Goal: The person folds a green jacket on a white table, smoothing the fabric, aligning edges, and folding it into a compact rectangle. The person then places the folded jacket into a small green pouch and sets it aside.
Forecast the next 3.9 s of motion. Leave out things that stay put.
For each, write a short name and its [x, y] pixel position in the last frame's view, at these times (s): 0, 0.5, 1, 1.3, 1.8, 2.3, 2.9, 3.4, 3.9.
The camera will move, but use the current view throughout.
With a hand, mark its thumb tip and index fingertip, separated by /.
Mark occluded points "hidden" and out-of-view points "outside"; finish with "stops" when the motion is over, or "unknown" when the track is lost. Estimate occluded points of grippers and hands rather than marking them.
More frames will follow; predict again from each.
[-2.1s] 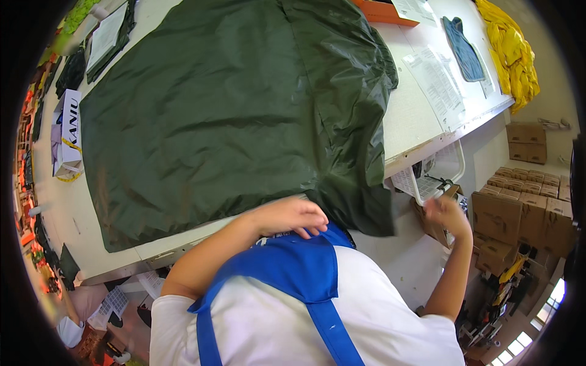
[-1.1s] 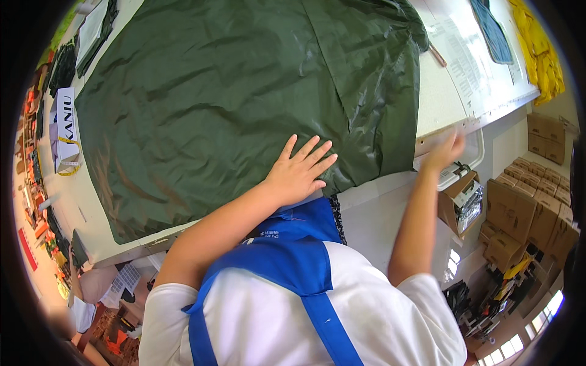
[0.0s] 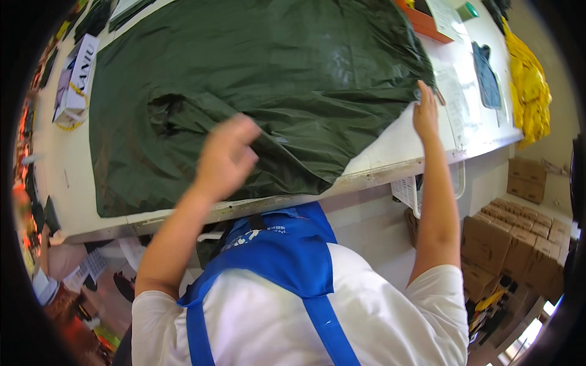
dark green jacket: [261, 101] [247, 102] [224, 107] [219, 117] [229, 116] [217, 122] [198, 123] [234, 93] [212, 126]
left hand: [245, 157]/[250, 132] [126, 155]/[132, 147] [172, 140]/[165, 144] [127, 155]/[132, 159] [152, 175]/[147, 176] [124, 206]/[125, 211] [85, 182]/[86, 180] [174, 147]/[164, 129] [155, 192]/[136, 186]
right hand: [418, 105]/[416, 85] [406, 85]/[406, 79] [294, 182]/[280, 156] [299, 174]/[289, 149] unknown

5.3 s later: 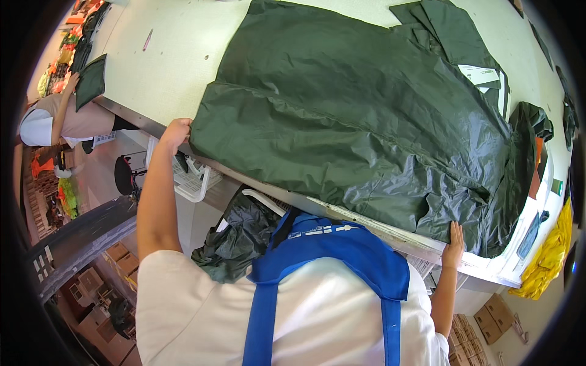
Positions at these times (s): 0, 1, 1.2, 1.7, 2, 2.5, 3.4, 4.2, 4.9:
dark green jacket: [357, 124] [353, 124] [353, 122] [404, 131] [422, 146] [417, 144] [454, 150] [451, 162] [435, 136]
left hand: [190, 133]/[199, 125] [203, 126]/[192, 118] [243, 109]/[232, 84] [356, 134]/[372, 115] [341, 125]/[355, 110] [496, 162]/[505, 146] [427, 108]/[431, 94] [498, 118]/[488, 112] [412, 75]/[403, 75]
right hand: [454, 245]/[455, 222] [450, 240]/[448, 217] [449, 241]/[448, 218] [429, 236]/[441, 214] [501, 171]/[504, 160] [520, 113]/[520, 116] [507, 210]/[516, 198] [504, 221]/[504, 219] [469, 134]/[470, 118]

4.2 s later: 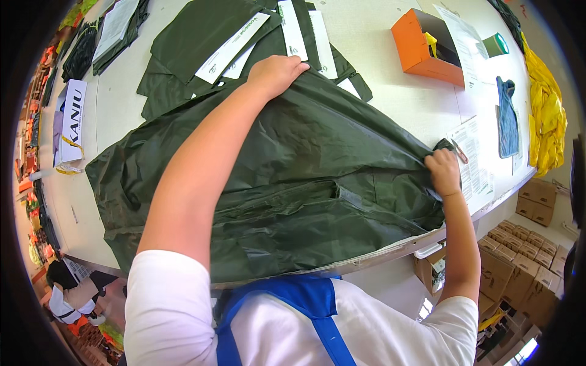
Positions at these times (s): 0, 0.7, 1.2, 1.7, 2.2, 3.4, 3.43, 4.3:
dark green jacket: [275, 178] [193, 206] [159, 235] [146, 238] [156, 221] [196, 195] [197, 195] [204, 211]
left hand: [307, 66]/[292, 71] [139, 185]/[141, 186] [135, 217]/[137, 200] [135, 220]/[119, 221] [170, 225]/[155, 213] [135, 167]/[132, 163] [135, 168]/[132, 165] [175, 236]/[169, 226]
right hand: [435, 163]/[431, 163] [209, 178]/[200, 159] [147, 162]/[150, 157] [144, 161]/[137, 157] [167, 163]/[163, 138] [301, 88]/[293, 70] [302, 88]/[294, 69] [310, 210]/[311, 186]

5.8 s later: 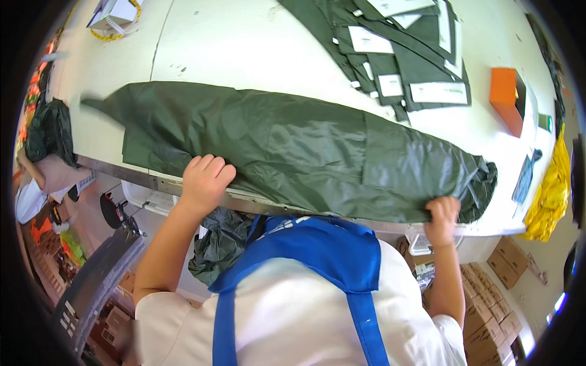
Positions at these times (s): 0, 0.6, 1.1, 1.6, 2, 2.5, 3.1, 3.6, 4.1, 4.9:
dark green jacket: [307, 154] [355, 164] [292, 151] [270, 144] [299, 153] [459, 195] [425, 158] [423, 162] [420, 165] [402, 164]
left hand: [229, 181]/[225, 175] [279, 171]/[280, 141] [290, 172]/[292, 143] [139, 151]/[125, 143] [107, 154]/[112, 145] [551, 217]/[547, 193] [317, 208]/[333, 182] [320, 194]/[314, 168] [319, 188]/[322, 161] [315, 193]/[341, 177]
right hand: [432, 215]/[430, 208] [480, 171]/[480, 160] [452, 170]/[459, 138] [335, 160]/[341, 134] [289, 202]/[321, 161] [292, 190]/[299, 169] [312, 199]/[321, 175] [490, 160]/[482, 158] [484, 177]/[483, 174] [476, 186]/[472, 181]

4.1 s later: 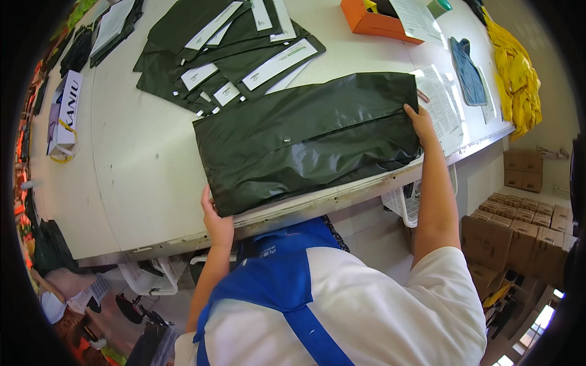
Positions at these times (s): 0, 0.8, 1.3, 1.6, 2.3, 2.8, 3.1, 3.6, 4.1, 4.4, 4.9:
dark green jacket: [309, 139] [286, 148] [280, 157] [284, 155] [287, 158] [338, 141] [358, 135] [360, 133] [358, 146] [350, 133] [311, 136]
left hand: [227, 209]/[210, 184] [227, 215]/[234, 190] [216, 182]/[204, 154] [224, 166]/[218, 141] [210, 182]/[186, 167] [298, 138]/[274, 98] [316, 160]/[296, 131] [317, 156]/[294, 132] [317, 155]/[295, 141] [273, 129]/[318, 137] [297, 176]/[291, 161]
right hand: [407, 106]/[408, 105] [393, 118]/[392, 118] [397, 129]/[397, 132] [392, 114]/[403, 92] [367, 120]/[377, 96] [317, 138]/[304, 124] [326, 142]/[315, 129] [407, 132]/[413, 129] [403, 152]/[402, 154] [399, 148]/[388, 148] [363, 175]/[359, 171]

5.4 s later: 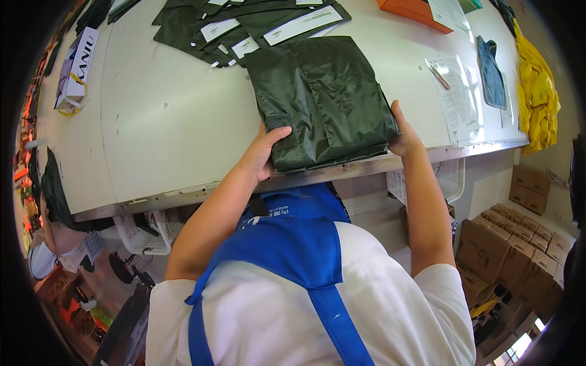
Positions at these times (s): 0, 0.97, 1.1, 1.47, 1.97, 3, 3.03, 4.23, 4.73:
dark green jacket: [322, 103] [276, 108] [281, 116] [267, 141] [271, 156] [274, 109] [274, 111] [273, 152] [279, 154]
green pouch with white label: outside outside outside outside outside [173, 114] [173, 117] [128, 140] [197, 100]
left hand: [286, 125]/[292, 123] [303, 142]/[306, 138] [312, 158]/[315, 160] [231, 111]/[221, 95] [235, 70]/[234, 52] [217, 160]/[210, 157] [217, 164]/[208, 160] [227, 137]/[223, 115] [231, 167]/[222, 143]
right hand: [388, 102]/[367, 108] [300, 167]/[313, 106] [312, 167]/[316, 106] [320, 161]/[305, 120] [322, 185]/[314, 147] [306, 136]/[305, 106] [304, 137]/[304, 107] [275, 158]/[274, 122] [284, 137]/[283, 123]

